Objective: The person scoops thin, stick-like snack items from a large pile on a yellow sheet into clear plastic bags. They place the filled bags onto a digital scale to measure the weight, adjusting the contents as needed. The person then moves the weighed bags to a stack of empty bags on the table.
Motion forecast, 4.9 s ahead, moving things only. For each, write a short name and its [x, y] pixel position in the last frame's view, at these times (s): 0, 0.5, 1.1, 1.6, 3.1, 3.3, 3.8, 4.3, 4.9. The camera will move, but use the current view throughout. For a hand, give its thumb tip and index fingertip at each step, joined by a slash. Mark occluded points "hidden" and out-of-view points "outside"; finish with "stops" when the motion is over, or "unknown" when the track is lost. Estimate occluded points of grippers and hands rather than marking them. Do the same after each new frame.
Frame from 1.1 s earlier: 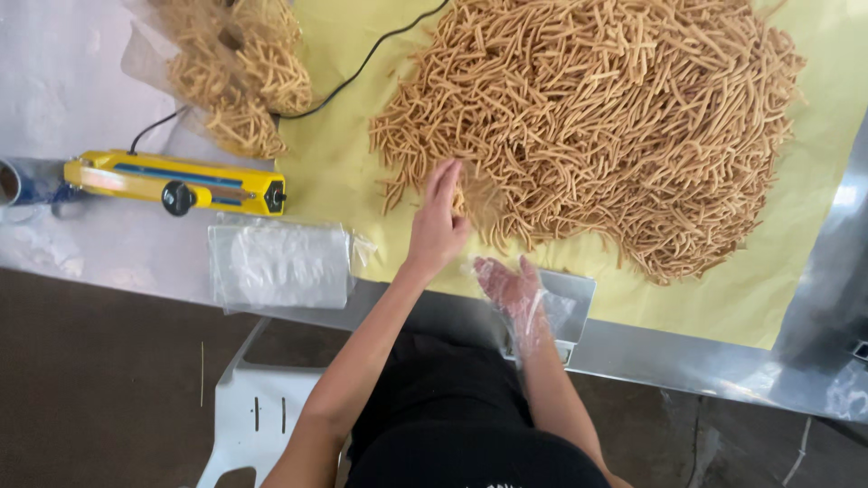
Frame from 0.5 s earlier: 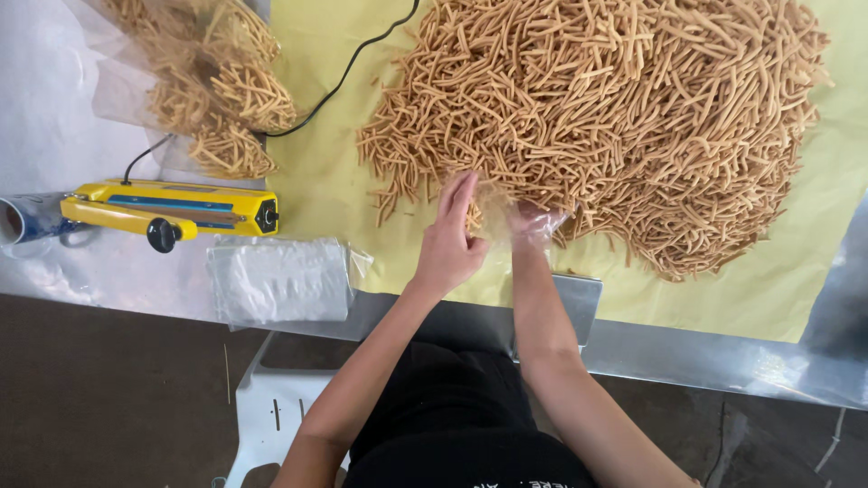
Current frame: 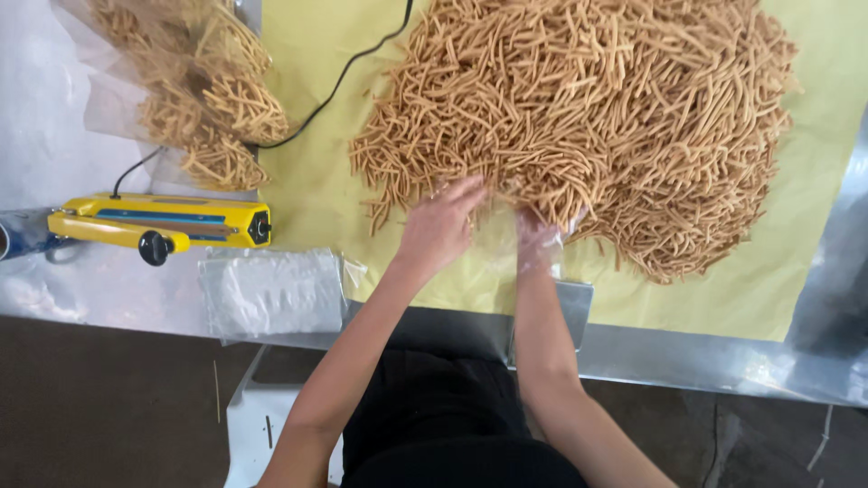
small clear plastic bag of snack sticks: [483, 210] [481, 212] [485, 230] [422, 282] [607, 394] [601, 373] [604, 387] [602, 386] [575, 324]
handful of snack sticks: [559, 184] [587, 212] hidden hidden hidden hidden hidden hidden hidden
left hand: [464, 224]/[482, 184] [470, 239]/[501, 183] [473, 253]/[481, 192] [423, 299]/[427, 243] [580, 401]/[625, 385] [571, 383]/[612, 360] [585, 401]/[609, 384] [500, 325]/[518, 297] [483, 330]/[495, 313]
right hand: [581, 196]/[561, 168] [642, 224]/[607, 172] [514, 242]/[523, 200] [513, 258]/[500, 246] [507, 385]/[508, 357] [510, 391]/[509, 363] [547, 426]/[542, 418] [650, 439]/[651, 429] [581, 332]/[580, 307]

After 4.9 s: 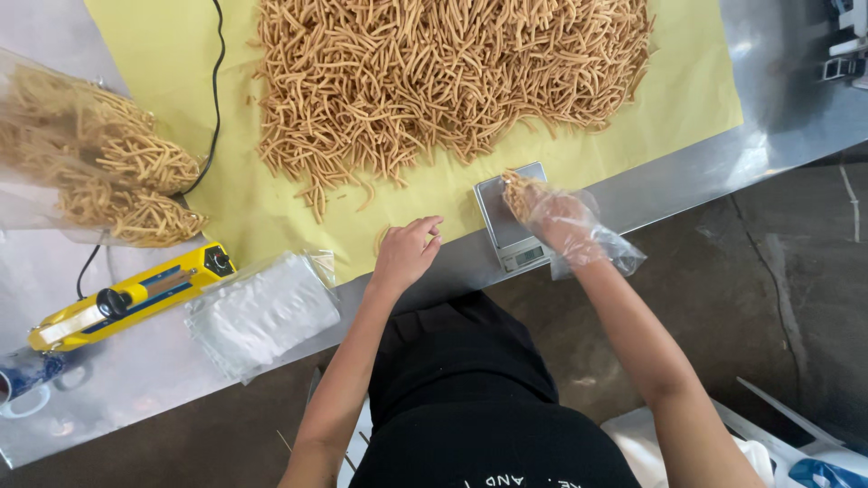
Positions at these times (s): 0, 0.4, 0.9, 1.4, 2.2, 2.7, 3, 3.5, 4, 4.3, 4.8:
small clear plastic bag of snack sticks: [523, 198] [525, 203] [523, 206] [523, 206] [528, 202] [531, 200] [531, 211] [140, 278] outside [47, 244] [47, 244]
left hand: [439, 240]/[441, 220] [437, 235]/[440, 216] [416, 241]/[417, 221] [427, 236]/[429, 215] [417, 249]/[417, 231] [563, 240]/[568, 230] [523, 220]/[543, 201] [94, 311]/[56, 263] outside [13, 256]/outside [280, 322]/[282, 312]
right hand: [536, 204]/[523, 184] [537, 217]/[537, 199] [566, 213]/[566, 206] [573, 74]/[543, 71] [538, 211]/[547, 205] [643, 298]/[622, 262] [594, 277]/[593, 244] [564, 214]/[549, 189] [512, 227]/[498, 208] [502, 265]/[447, 231] [362, 268]/[316, 249]

